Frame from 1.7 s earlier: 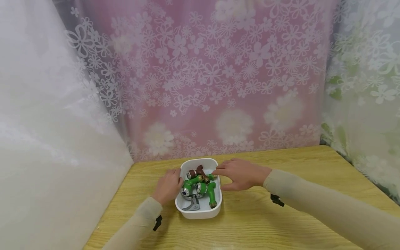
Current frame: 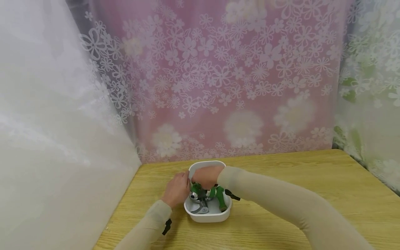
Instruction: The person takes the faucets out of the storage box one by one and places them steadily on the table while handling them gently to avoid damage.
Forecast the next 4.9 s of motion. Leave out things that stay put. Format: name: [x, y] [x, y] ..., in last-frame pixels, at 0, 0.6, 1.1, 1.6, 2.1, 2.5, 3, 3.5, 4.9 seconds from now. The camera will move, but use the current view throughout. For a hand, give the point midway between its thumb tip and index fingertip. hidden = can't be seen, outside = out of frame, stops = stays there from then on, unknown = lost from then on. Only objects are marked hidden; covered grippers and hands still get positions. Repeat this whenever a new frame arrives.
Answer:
green faucet: [196, 190] [196, 188] [203, 184] [218, 178] [232, 176] [240, 178] [244, 180] [244, 182] [239, 183]
right hand: [202, 186] [204, 186] [210, 181] [224, 176] [238, 175] [247, 177] [251, 180] [252, 181] [244, 183]

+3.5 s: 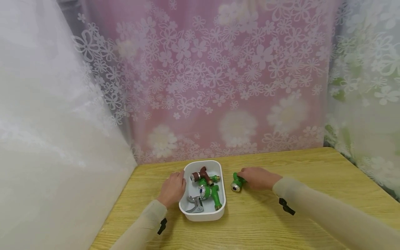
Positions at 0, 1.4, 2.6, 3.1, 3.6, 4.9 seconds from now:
right hand: [246, 180] [238, 182] [236, 181] [236, 181] [230, 174] [201, 172]

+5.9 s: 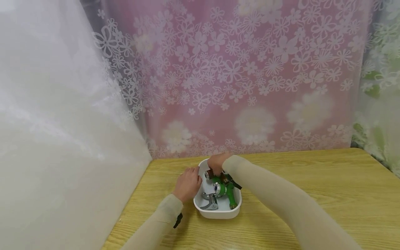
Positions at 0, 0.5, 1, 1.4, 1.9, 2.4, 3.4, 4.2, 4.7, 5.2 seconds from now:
brown faucet: [216, 174] [217, 175] [220, 173] [228, 173] [243, 175] [257, 175] [269, 176] [270, 178] stops
right hand: [220, 174] [221, 175] [225, 173] [233, 174] [247, 176] [257, 176] [270, 177] [270, 179] [269, 178] [255, 172]

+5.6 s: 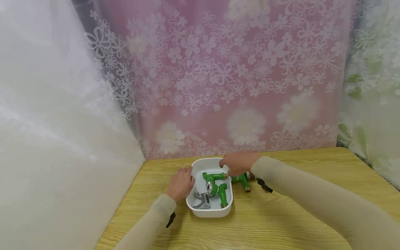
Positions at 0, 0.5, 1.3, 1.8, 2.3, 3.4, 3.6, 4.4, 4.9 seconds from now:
green faucet: [210, 177] [210, 177] [211, 176] [212, 177] [211, 177] [213, 169] [217, 169] [232, 166] [244, 167]
right hand: [228, 172] [217, 175] [212, 181] [213, 182] [212, 182] [210, 175] [213, 174] [234, 171] [245, 170]

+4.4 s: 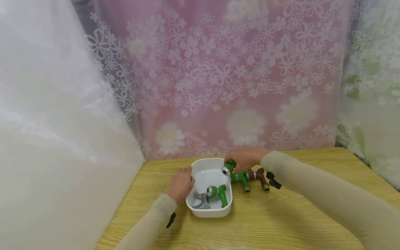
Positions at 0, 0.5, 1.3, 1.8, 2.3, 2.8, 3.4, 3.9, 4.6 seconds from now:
green faucet: [231, 166] [243, 167] [265, 168] [276, 170] stops
right hand: [233, 171] [245, 170] [265, 171] [276, 172] [277, 174] [277, 174] [277, 175] [277, 176] [272, 173]

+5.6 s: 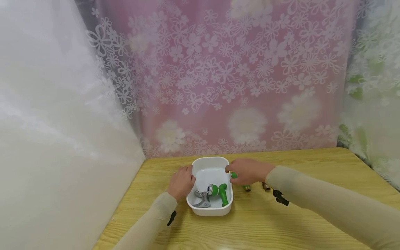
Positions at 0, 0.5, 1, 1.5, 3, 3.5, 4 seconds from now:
green faucet: [221, 190] [221, 190] [220, 191] [219, 191] [220, 179] [230, 172] [248, 171]
right hand: [232, 177] [221, 183] [216, 189] [215, 192] [214, 178] [223, 171] [241, 169]

